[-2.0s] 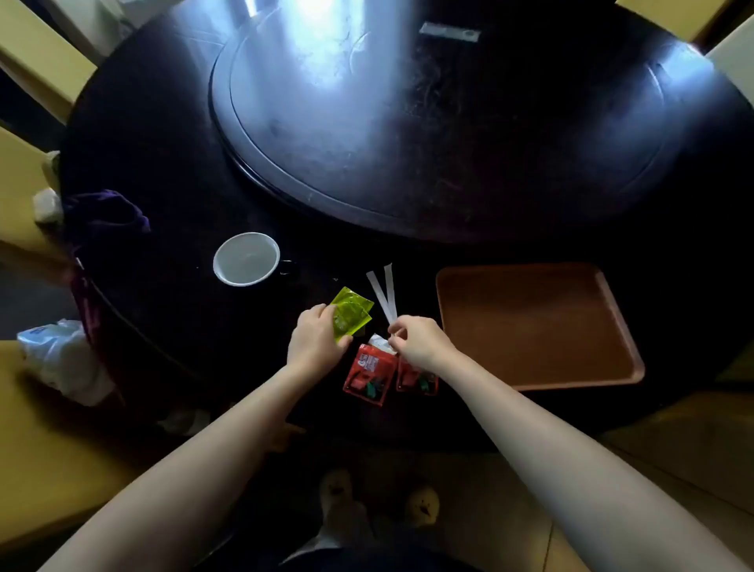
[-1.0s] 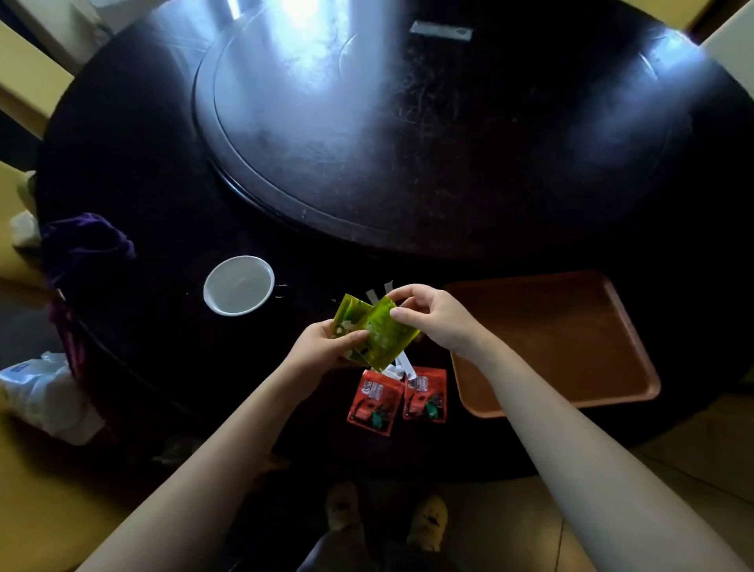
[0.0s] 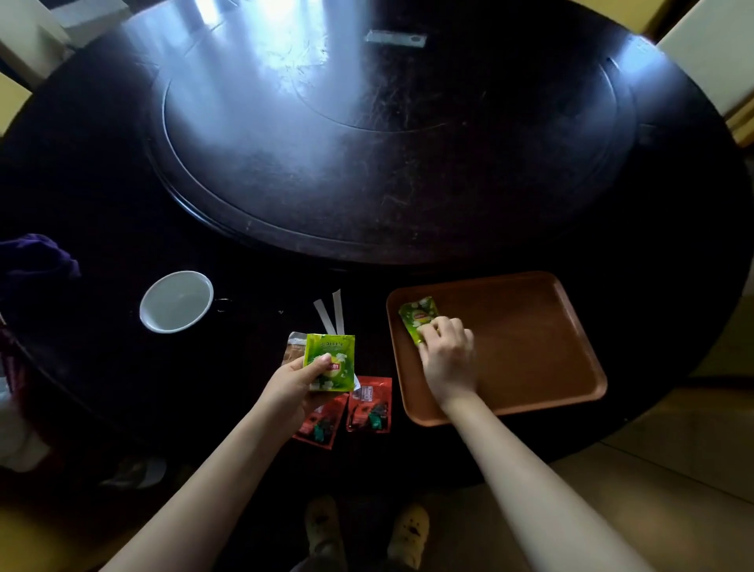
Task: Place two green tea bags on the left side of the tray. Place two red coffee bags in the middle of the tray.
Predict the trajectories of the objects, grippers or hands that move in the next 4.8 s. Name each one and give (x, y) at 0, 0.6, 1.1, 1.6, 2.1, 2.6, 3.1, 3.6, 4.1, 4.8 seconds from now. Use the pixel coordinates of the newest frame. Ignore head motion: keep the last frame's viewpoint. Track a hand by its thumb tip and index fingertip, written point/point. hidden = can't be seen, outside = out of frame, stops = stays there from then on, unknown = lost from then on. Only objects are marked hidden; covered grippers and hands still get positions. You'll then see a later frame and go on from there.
green tea bag: (330, 362) (390, 345) (458, 326) (457, 324) (462, 318) (456, 309) stops
red coffee packet: (370, 405) (370, 405) (370, 405) (370, 405) (370, 405) (370, 405) (370, 405) (370, 405) (380, 399) (352, 410)
red coffee packet: (322, 420) (322, 420) (322, 420) (322, 420) (322, 420) (322, 420) (322, 420) (322, 420) (315, 418) (278, 398)
left hand: (332, 358)/(340, 362) (389, 343)/(398, 340) (417, 326)/(415, 318) (447, 325)/(446, 322) (433, 338)/(427, 316) (432, 339)/(425, 321) (404, 329)/(406, 317) (307, 362)/(287, 327) (312, 379)/(308, 366) (274, 382)/(281, 383)
right hand: (424, 348)/(425, 339) (404, 354)/(404, 350) (479, 329)/(475, 322) (475, 319)/(469, 321) (478, 303)/(480, 304) (472, 299)/(481, 296) (476, 300)/(479, 297) (321, 411)/(338, 382) (319, 412)/(326, 391) (358, 387)/(363, 372)

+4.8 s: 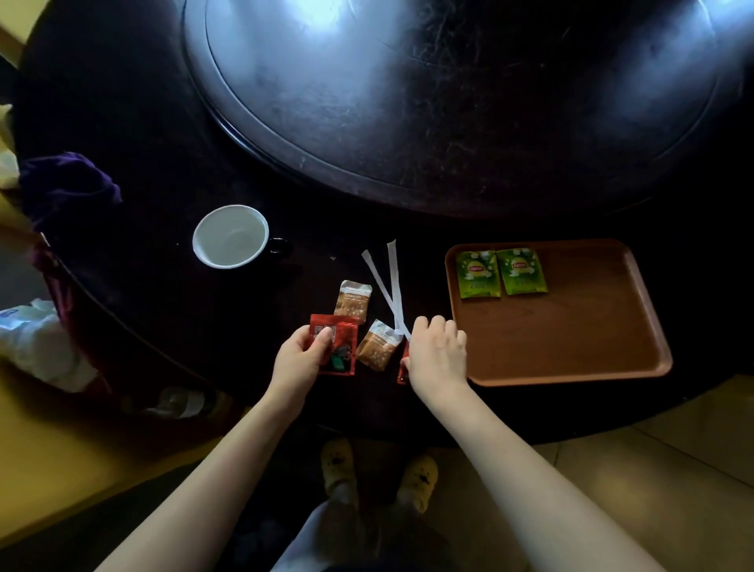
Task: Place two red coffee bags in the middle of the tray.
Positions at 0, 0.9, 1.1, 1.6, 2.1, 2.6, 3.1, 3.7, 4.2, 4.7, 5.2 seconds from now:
red coffee packet: (405, 363) (449, 366) (487, 364) (597, 325) (649, 319) (623, 288) (602, 285) (599, 271) (570, 268) stops
red coffee packet: (335, 344) (390, 341) (421, 340) (548, 328) (599, 319) (552, 296) (536, 296) (543, 294) (528, 301) (556, 282) (590, 283)
left hand: (331, 328)/(337, 329) (381, 333)/(394, 329) (409, 337)/(423, 326) (540, 326)/(551, 303) (615, 331)/(611, 310) (546, 287)/(548, 281) (539, 285)/(532, 282) (543, 284)/(538, 279) (531, 294)/(514, 285) (556, 283)/(555, 271) (575, 280)/(590, 274)
right hand: (414, 341)/(419, 326) (458, 351)/(453, 346) (494, 367)/(490, 349) (577, 328)/(580, 301) (601, 315)/(609, 297) (617, 292)/(613, 286) (595, 273)/(587, 264) (603, 268)/(599, 257) (572, 261)/(577, 240) (573, 284)/(576, 280) (606, 296)/(609, 281)

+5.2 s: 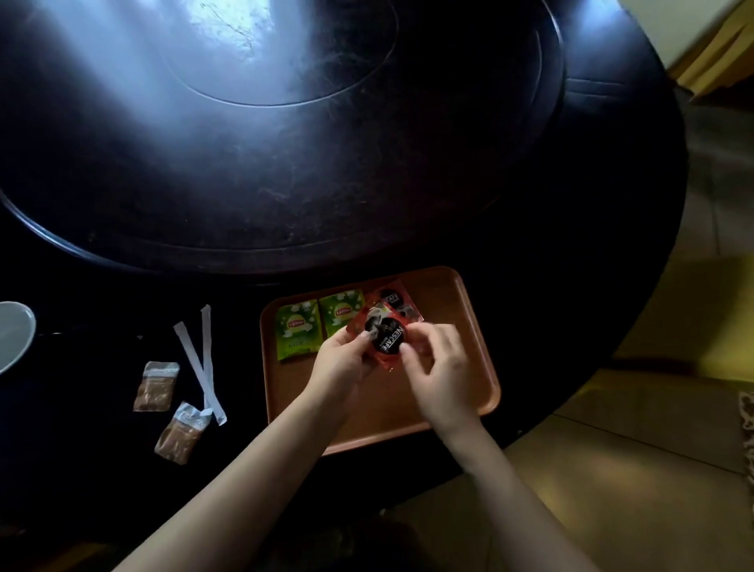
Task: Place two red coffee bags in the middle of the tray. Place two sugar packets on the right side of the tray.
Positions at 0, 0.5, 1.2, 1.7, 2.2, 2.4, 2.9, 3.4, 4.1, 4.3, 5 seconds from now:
red coffee packet: (384, 333) (427, 312) (440, 312) (437, 300) (434, 296) (431, 296) (438, 300) stops
brown sugar packet: (155, 387) (155, 387) (155, 387) (155, 387) (155, 387) (155, 387) (155, 387) (161, 383) (165, 383) (152, 387) (241, 409)
brown sugar packet: (183, 433) (183, 433) (183, 433) (183, 433) (183, 433) (183, 433) (183, 433) (182, 433) (178, 431) (176, 420) (320, 392)
left hand: (374, 330)/(384, 323) (394, 319)/(392, 307) (416, 321)/(412, 317) (404, 321)/(407, 311) (404, 326)/(408, 317) (403, 326)/(407, 317) (249, 374)/(260, 359) (168, 398)/(144, 377) (163, 386)/(151, 374) (162, 395)/(154, 377) (239, 405)/(246, 396)
right hand: (402, 344)/(407, 326) (446, 309)/(444, 307) (442, 317)/(447, 311) (447, 290)/(456, 278) (429, 308)/(436, 291) (427, 302)/(437, 289) (342, 353)/(339, 341) (175, 436)/(197, 403) (170, 427)/(177, 421) (174, 413)/(178, 400) (324, 389)/(328, 384)

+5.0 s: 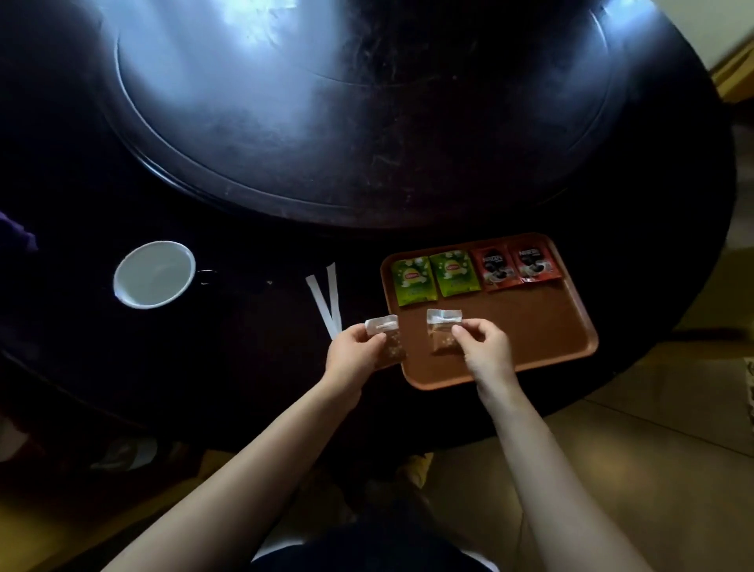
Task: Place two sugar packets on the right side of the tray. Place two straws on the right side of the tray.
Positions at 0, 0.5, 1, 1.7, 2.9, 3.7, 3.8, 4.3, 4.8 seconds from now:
brown sugar packet: (385, 340) (439, 339) stops
brown sugar packet: (444, 331) (471, 332) (472, 330) (476, 332) stops
white paper-wrapped straw: (335, 304) (335, 304) (335, 304) (324, 312) (532, 317) (547, 301) stops
white paper-wrapped straw: (324, 310) (324, 310) (324, 310) (320, 325) (452, 318) (521, 310) (531, 320) (554, 328) (553, 337)
left hand: (383, 336)/(391, 328) (430, 336)/(428, 308) (435, 340)/(433, 309) (322, 335)/(320, 328) (455, 316)/(453, 317) (525, 315)/(522, 315) (512, 309)/(510, 309) (487, 321)/(482, 308) (486, 330)/(479, 308)
right hand: (454, 326)/(454, 324) (487, 321)/(493, 320) (476, 324)/(488, 315) (321, 311)/(333, 315) (544, 312)/(538, 311) (540, 332)/(534, 334) (550, 333)/(544, 334) (558, 326)/(548, 326) (546, 322)/(540, 313)

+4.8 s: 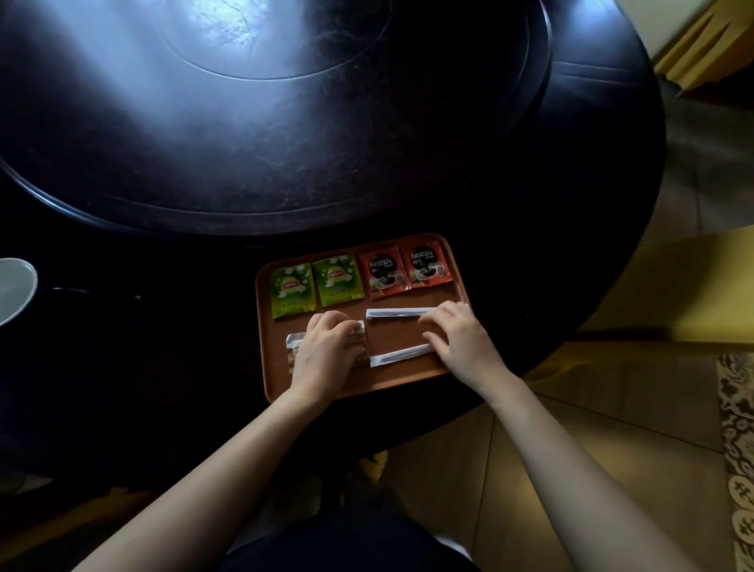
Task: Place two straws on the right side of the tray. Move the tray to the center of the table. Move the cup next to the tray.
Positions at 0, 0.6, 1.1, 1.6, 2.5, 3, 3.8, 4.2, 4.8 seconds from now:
brown sugar packet: (357, 343) (357, 344) (178, 185) stops
white paper-wrapped straw: (412, 313) (411, 318) (249, 187) stops
white paper-wrapped straw: (415, 351) (240, 215) stops
brown plastic tray: (368, 320) (368, 320) (368, 320) (369, 321) (297, 228) (194, 184) (211, 168) stops
left hand: (359, 343)/(356, 319) (358, 343)/(354, 319) (313, 336)/(310, 316) (264, 338)/(259, 324) (181, 215)/(190, 199) (80, 176)/(110, 152) (117, 157)/(135, 137) (65, 179)/(67, 155) (57, 186)/(55, 155)
right hand: (426, 332)/(422, 321) (414, 315)/(408, 309) (429, 336)/(426, 326) (468, 302)/(470, 298) (417, 237)/(428, 234) (297, 208)/(312, 209) (303, 192)/(310, 197) (152, 203)/(160, 195) (46, 295)/(64, 299)

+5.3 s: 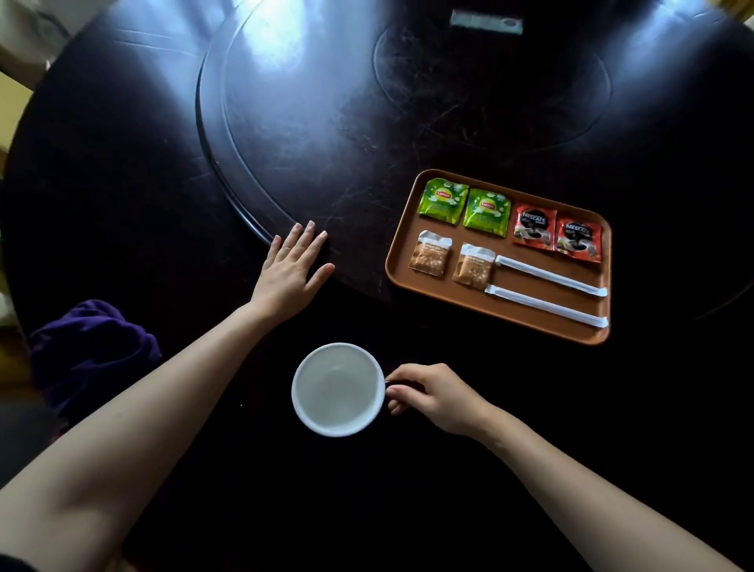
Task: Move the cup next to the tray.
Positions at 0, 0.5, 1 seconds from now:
cup with white interior: (338, 389) (365, 196) (345, 184)
left hand: (329, 264)/(320, 228) (323, 251)/(312, 213) (323, 253)/(301, 213)
right hand: (390, 386)/(385, 386) (410, 216)/(406, 220) (385, 197)/(382, 203)

